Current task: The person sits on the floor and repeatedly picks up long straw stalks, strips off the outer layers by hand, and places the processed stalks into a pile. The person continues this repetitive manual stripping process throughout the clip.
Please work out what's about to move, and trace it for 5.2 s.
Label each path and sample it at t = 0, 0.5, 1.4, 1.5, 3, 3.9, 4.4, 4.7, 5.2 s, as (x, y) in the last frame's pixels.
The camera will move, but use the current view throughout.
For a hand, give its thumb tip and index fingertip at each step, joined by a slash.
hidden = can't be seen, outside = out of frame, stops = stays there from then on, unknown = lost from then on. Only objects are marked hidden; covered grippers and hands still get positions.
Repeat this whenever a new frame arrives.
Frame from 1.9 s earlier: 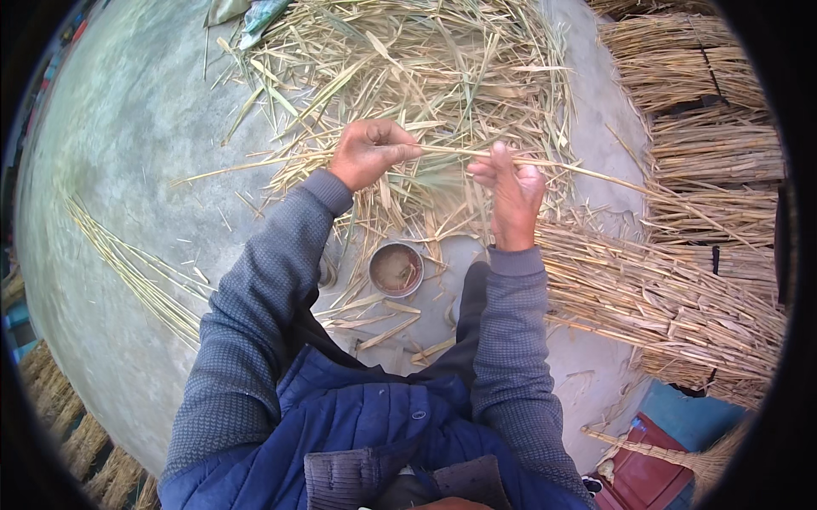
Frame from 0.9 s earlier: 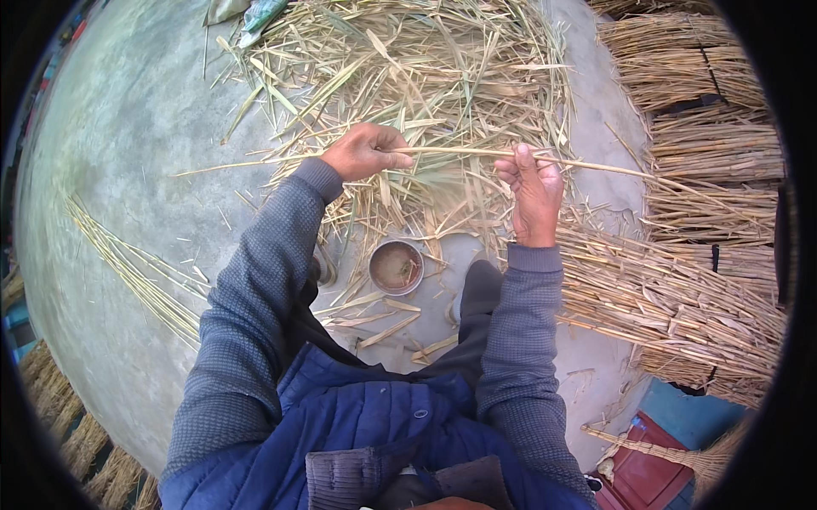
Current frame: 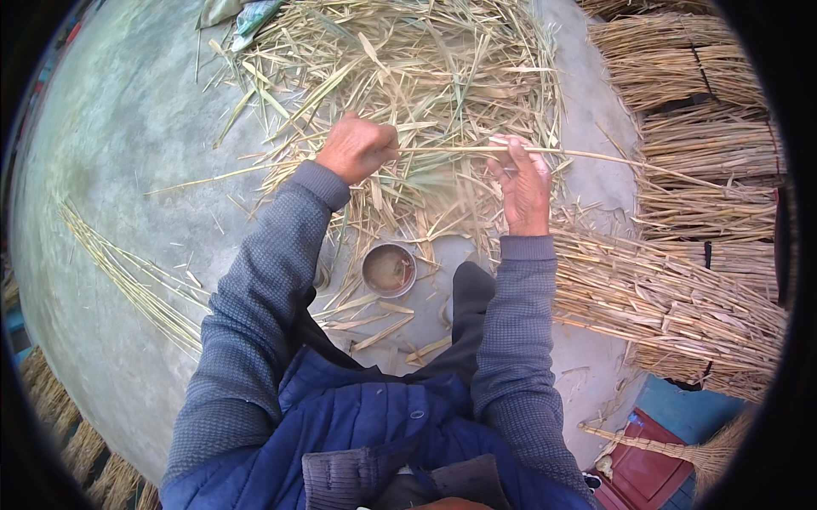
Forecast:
long straw stalk: (453, 149) (453, 153) (438, 142) (438, 143) (431, 147) (423, 146) (419, 148) (418, 149) (404, 145)
left hand: (393, 156)/(384, 150) (415, 162)/(412, 160) (399, 145)/(390, 136) (409, 148)/(400, 138) (382, 124)/(369, 109) (346, 84)/(344, 87) (423, 130)/(417, 132) (437, 154)/(428, 141) (382, 142)/(372, 140)
right hand: (515, 142)/(509, 139) (522, 143)/(516, 142) (515, 142)/(509, 142) (510, 142)/(502, 142) (505, 143)/(493, 145) (502, 143)/(492, 147) (478, 141)/(469, 144) (476, 144)/(466, 145) (488, 143)/(481, 143)

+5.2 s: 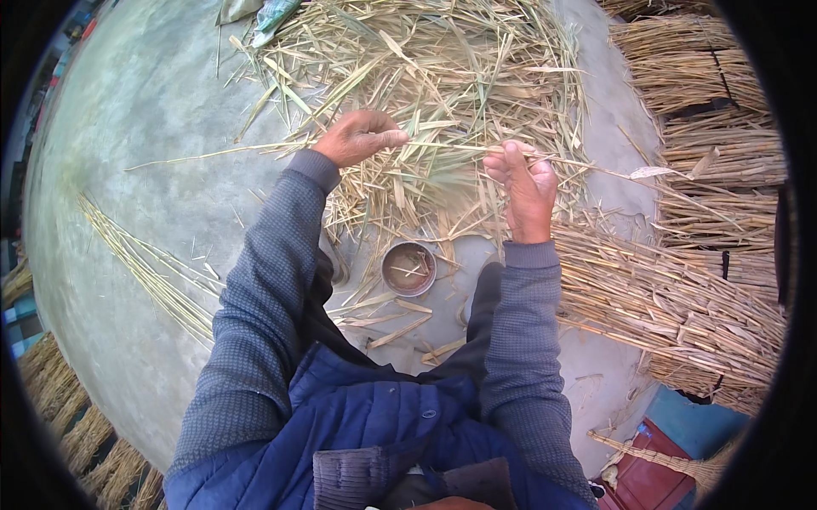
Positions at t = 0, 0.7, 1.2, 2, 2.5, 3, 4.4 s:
broad pale dry leaf: (648, 172) (665, 166) (664, 198) (607, 156) (539, 127) (506, 103) hidden
left hand: (405, 140)/(395, 137) (430, 148)/(423, 136) (442, 151)/(435, 143) (435, 145)/(427, 129) (398, 154)/(387, 148) (433, 132)/(427, 128) (399, 150)/(396, 141)
right hand: (511, 144)/(505, 144) (487, 147)/(482, 142) (496, 146)/(490, 141) (507, 144)/(497, 148) (523, 145)/(516, 144) (496, 145)/(490, 146) (519, 145)/(515, 144)

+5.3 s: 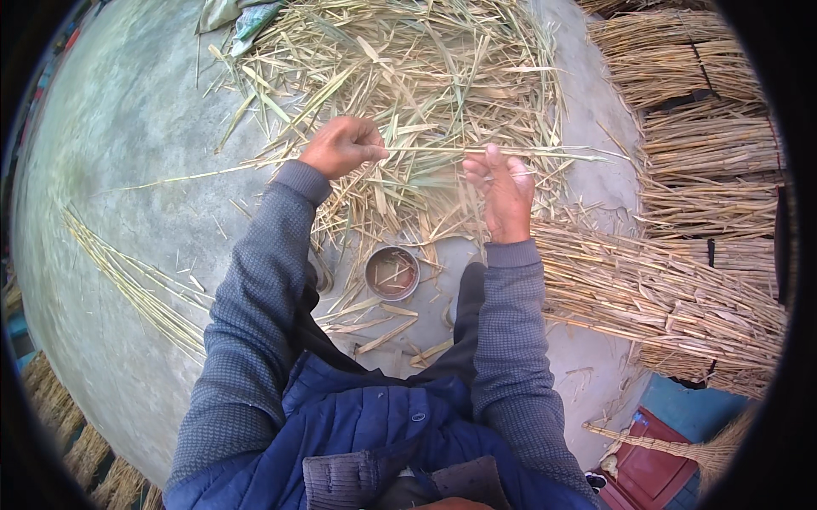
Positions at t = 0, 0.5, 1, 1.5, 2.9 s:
long straw stalk: (389, 149) (387, 153) (380, 156) (361, 143) (340, 153)
thin green leaf strip: (562, 149) (526, 138) (418, 71) hidden hidden
left hand: (385, 154)/(373, 148) (420, 156)/(415, 152) (332, 106)/(319, 99) (399, 151)/(391, 145) (413, 161)/(405, 154)
right hand: (491, 145)/(483, 151) (473, 147)/(463, 143) (488, 148)/(479, 145) (495, 142)/(487, 141) (490, 146)/(476, 146)

